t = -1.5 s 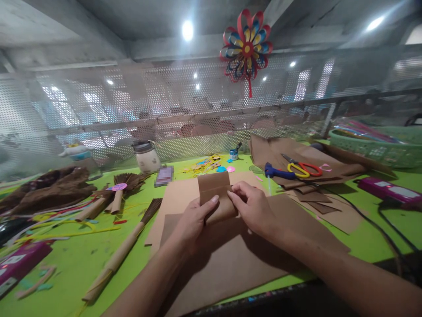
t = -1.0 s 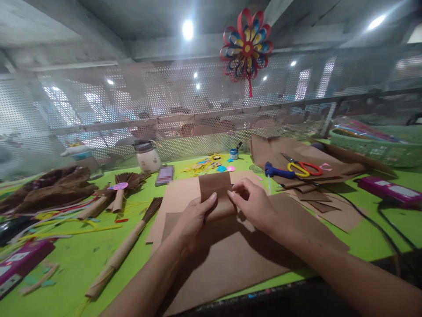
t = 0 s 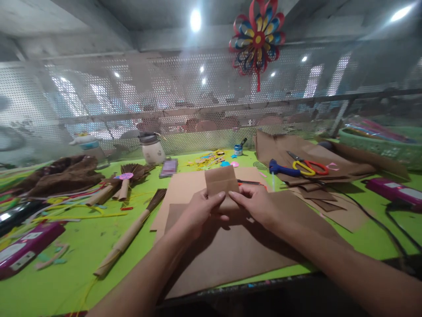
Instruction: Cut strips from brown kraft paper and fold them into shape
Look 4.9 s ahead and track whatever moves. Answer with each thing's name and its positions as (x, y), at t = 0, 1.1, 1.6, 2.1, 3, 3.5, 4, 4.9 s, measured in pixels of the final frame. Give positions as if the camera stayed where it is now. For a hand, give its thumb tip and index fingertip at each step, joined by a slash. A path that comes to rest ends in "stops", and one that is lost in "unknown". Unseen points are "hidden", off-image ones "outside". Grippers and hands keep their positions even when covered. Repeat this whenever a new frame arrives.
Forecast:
wide folded kraft paper piece: (222, 188) (224, 189) (225, 190) (226, 191) (230, 200) (224, 193) (230, 197) (238, 213)
narrow kraft paper strip: hidden hidden hidden (317, 193) (255, 183) (259, 172) (260, 174) (245, 191)
left hand: (227, 192)/(230, 189) (228, 193)/(228, 186) (228, 194)/(228, 189) (228, 193)/(229, 190) (230, 202)/(234, 197) (224, 194)/(226, 188) (231, 198)/(231, 188) (240, 209)/(240, 189)
right hand: (230, 193)/(233, 202) (257, 182)/(262, 191) unknown

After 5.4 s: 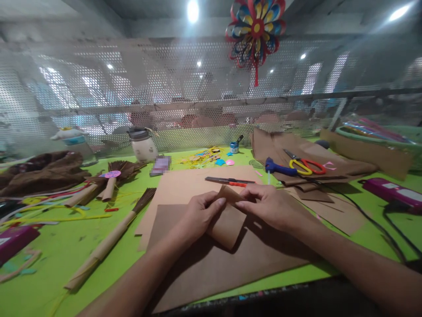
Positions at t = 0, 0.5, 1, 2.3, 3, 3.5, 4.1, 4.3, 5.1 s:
wide folded kraft paper piece: (227, 222) (230, 224) (233, 227) (235, 232) (230, 222) (228, 216) (217, 226) (214, 231) (216, 235)
narrow kraft paper strip: (233, 195) (237, 201) (240, 203) (243, 209) (233, 198) (230, 192) (218, 202) (215, 205) (215, 211)
left hand: (230, 202)/(233, 204) (231, 205)/(236, 204) (231, 206)/(236, 210) (232, 207)/(229, 215) (227, 200)/(226, 205) (220, 195)/(223, 198) (215, 208)/(216, 214) (211, 214)/(214, 218) (207, 209)/(206, 206)

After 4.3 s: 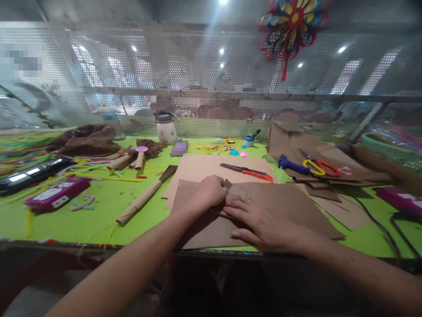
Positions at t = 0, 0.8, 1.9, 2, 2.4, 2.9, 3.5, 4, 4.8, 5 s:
narrow kraft paper strip: (228, 184) (227, 190) (230, 187) (228, 186) (230, 189) (234, 191) (234, 191) (234, 190) (228, 187) (228, 188)
left hand: (223, 192)/(224, 196) (220, 188)/(218, 185) (223, 205)/(229, 202) (223, 205)/(230, 203) (224, 207)/(230, 203) (223, 210)/(229, 203) (216, 210)/(229, 202) stops
right hand: (232, 237)/(221, 213) (235, 215)/(229, 206) (240, 206)/(232, 198) (237, 216)/(227, 206) (235, 228)/(223, 216) (232, 239)/(223, 218) (235, 245)/(231, 226) (227, 247)/(227, 227) (232, 189)/(237, 190) (231, 194)/(236, 191)

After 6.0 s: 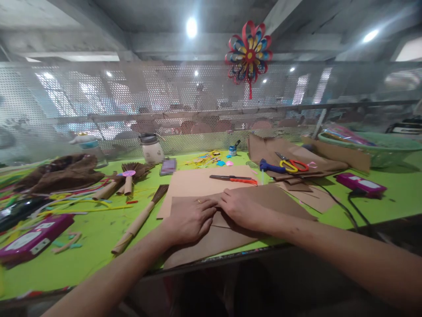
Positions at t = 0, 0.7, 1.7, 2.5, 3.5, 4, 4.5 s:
wide folded kraft paper piece: (220, 218) (223, 219) (222, 218) (224, 217) (234, 213) (231, 209) (239, 211)
red and black utility knife: (234, 179) (234, 179) (234, 179) (234, 179) (234, 179) (232, 178) (256, 198)
left hand: (213, 220)/(220, 213) (213, 219)/(222, 215) (211, 219)/(217, 215) (209, 219)/(222, 210) (237, 226)/(231, 219) (219, 214)/(225, 221) (241, 215)/(240, 220)
right hand: (224, 209)/(221, 209) (230, 208)/(218, 206) (232, 208)/(230, 204) unknown

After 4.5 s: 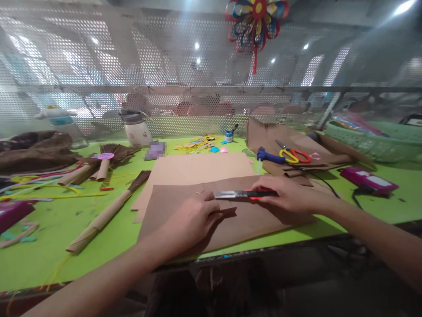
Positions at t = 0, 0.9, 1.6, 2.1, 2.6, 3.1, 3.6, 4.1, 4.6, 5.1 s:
wide folded kraft paper piece: (226, 208) (238, 242) (232, 235) (230, 230) (232, 233) (232, 234) (231, 234) (232, 237) (231, 239) (227, 243)
red and black utility knife: (247, 195) (285, 247) (289, 256) (283, 253) (280, 254) (278, 256) (276, 260) (276, 267) (268, 267) (267, 261)
left hand: (227, 213)/(226, 217) (229, 237)/(223, 249) (233, 237)/(242, 232) (225, 235)/(238, 217) (223, 236)/(237, 221) (223, 235)/(236, 226) (224, 234)/(235, 229) (225, 236)/(235, 232) (225, 236)/(235, 234) (216, 238)/(224, 241)
right hand: (259, 199)/(253, 197) (297, 250)/(274, 237) (301, 260)/(276, 245) (293, 255)/(270, 242) (294, 256)/(270, 247) (286, 256)/(265, 247) (294, 262)/(271, 252) (292, 270)/(270, 257) (282, 269)/(260, 260) (279, 260)/(260, 249)

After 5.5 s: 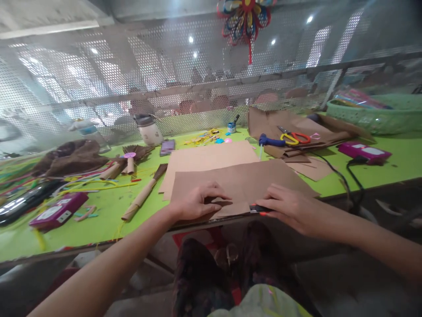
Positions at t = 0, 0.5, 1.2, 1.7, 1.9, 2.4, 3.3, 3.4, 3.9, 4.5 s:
wide folded kraft paper piece: (232, 208) (232, 210) (242, 211) stops
red and black utility knife: (261, 210) (260, 214) (273, 216) (267, 219) (272, 221) (267, 222) (267, 226) (266, 226) (264, 226) (272, 250)
left hand: (221, 208)/(232, 201) (220, 209)/(233, 209) (233, 208)/(229, 216) stops
right hand: (271, 214)/(254, 210) (270, 218)/(256, 215) (285, 222)/(269, 216) (279, 225)/(265, 220) (286, 228)/(269, 223) (278, 228)/(265, 224) (279, 234)/(265, 230) (278, 233)/(264, 229) (276, 235)/(261, 230) (293, 256)/(273, 251)

